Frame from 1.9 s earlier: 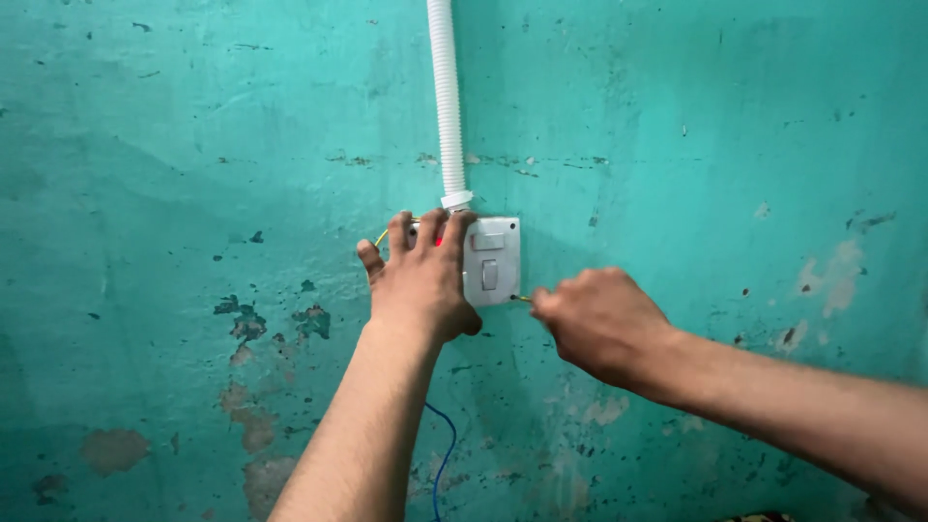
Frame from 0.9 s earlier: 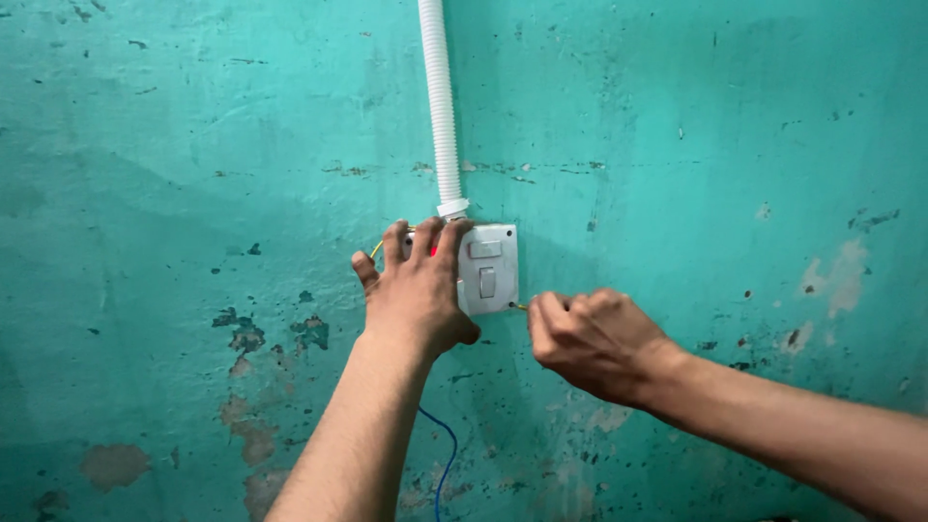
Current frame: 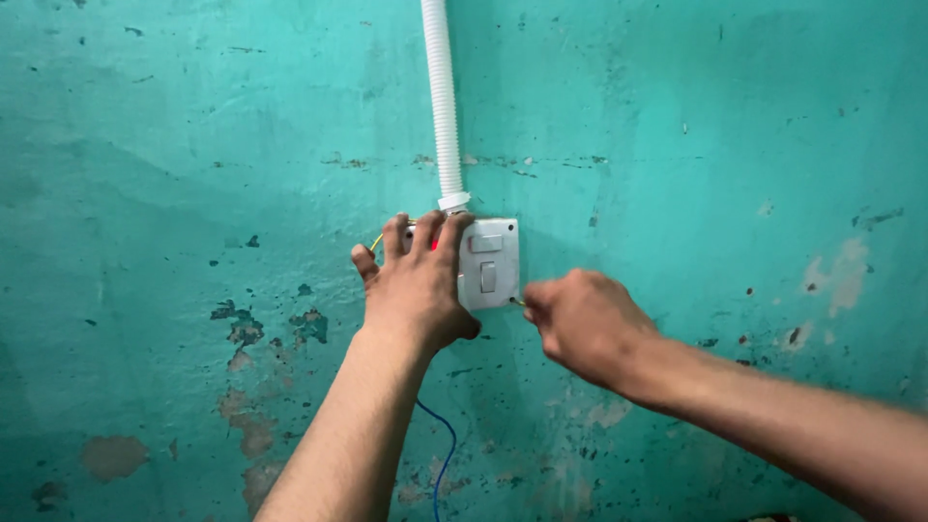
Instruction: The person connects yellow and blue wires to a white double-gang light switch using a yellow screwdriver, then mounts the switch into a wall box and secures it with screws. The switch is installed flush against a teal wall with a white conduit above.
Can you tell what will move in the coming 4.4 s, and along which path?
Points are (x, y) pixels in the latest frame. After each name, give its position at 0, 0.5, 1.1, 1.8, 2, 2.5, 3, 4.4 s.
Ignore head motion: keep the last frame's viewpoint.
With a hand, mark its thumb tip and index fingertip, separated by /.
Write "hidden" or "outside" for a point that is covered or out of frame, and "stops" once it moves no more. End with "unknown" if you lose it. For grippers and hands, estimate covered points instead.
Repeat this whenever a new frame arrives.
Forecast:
yellow screwdriver: (522, 303) (527, 300) (536, 308) (541, 256) (525, 254) (541, 310) (533, 311) (511, 301)
left hand: (465, 343)/(463, 220) (462, 342)/(462, 221) (464, 283)/(452, 207) (457, 268)/(451, 211) (495, 279)/(452, 211) (474, 293)/(455, 208) (492, 299)/(452, 211) (501, 308)/(450, 210)
right hand: (538, 315)/(538, 309) (545, 314)/(545, 310) (542, 318)/(543, 312) (509, 277)/(543, 280) (499, 268)/(528, 273) (536, 319)/(542, 304) (536, 326)/(523, 299) (538, 326)/(529, 322)

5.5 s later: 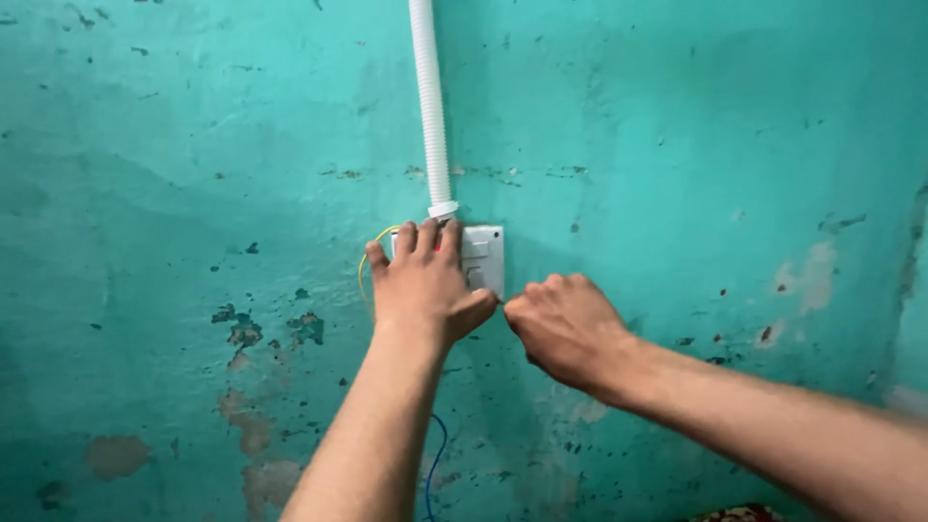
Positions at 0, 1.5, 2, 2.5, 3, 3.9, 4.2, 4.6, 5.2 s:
left hand: (476, 293)/(445, 220) (469, 283)/(439, 226) (474, 278)/(438, 225) (469, 272)/(441, 226) stops
right hand: (536, 329)/(540, 332) (511, 307)/(517, 316) (522, 315)/(522, 324) (516, 315)/(533, 328) (515, 311)/(535, 321) (514, 322)/(535, 331) (520, 318)/(535, 333) (519, 315)/(521, 329) (525, 313)/(524, 332)

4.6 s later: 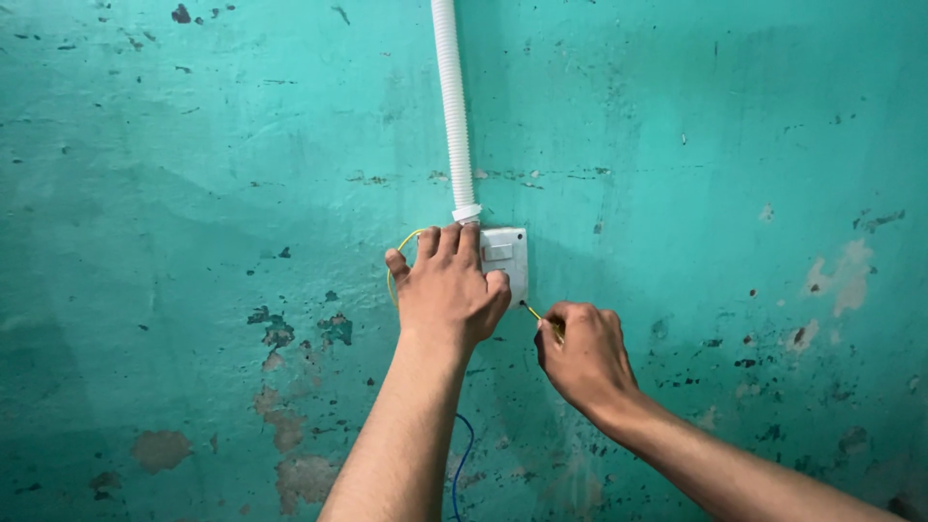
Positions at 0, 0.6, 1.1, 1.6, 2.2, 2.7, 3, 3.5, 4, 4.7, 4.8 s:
left hand: (489, 277)/(463, 225) (488, 279)/(463, 227) (491, 280)/(465, 226) (491, 278)/(466, 224) (495, 283)/(465, 222) (493, 352)/(469, 222) stops
right hand: (542, 320)/(544, 334) (547, 318)/(546, 337) (541, 325)/(546, 327) (537, 324)/(554, 337) (537, 327)/(546, 324) (544, 329)/(547, 317) (548, 334)/(546, 316) (555, 338)/(550, 331) (545, 326)/(549, 320) (537, 321)/(553, 339) (542, 314)/(550, 339)

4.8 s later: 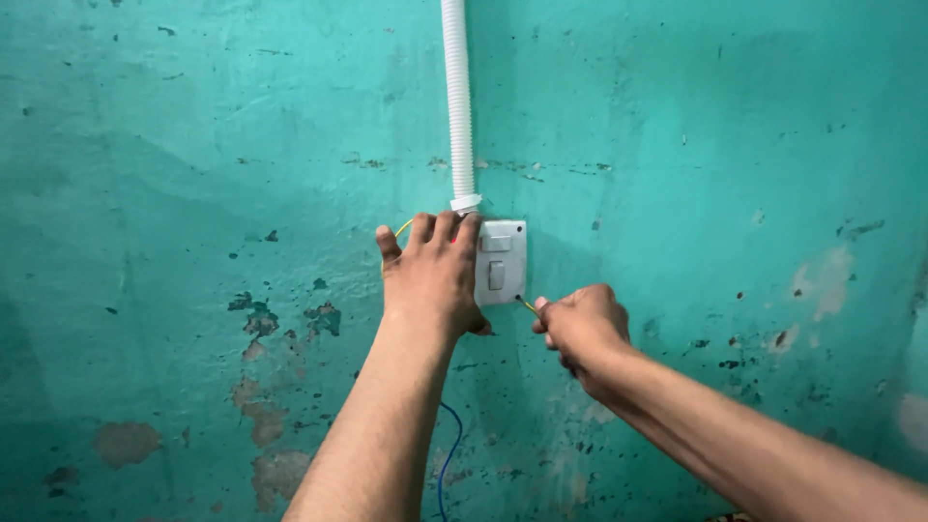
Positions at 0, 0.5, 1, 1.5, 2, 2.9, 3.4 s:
right hand: (539, 302)/(546, 328) (549, 311)/(559, 326) (547, 300)/(539, 303) (538, 312)/(550, 315) (536, 312)/(550, 313) (538, 311)/(538, 311) (552, 308)/(554, 302)

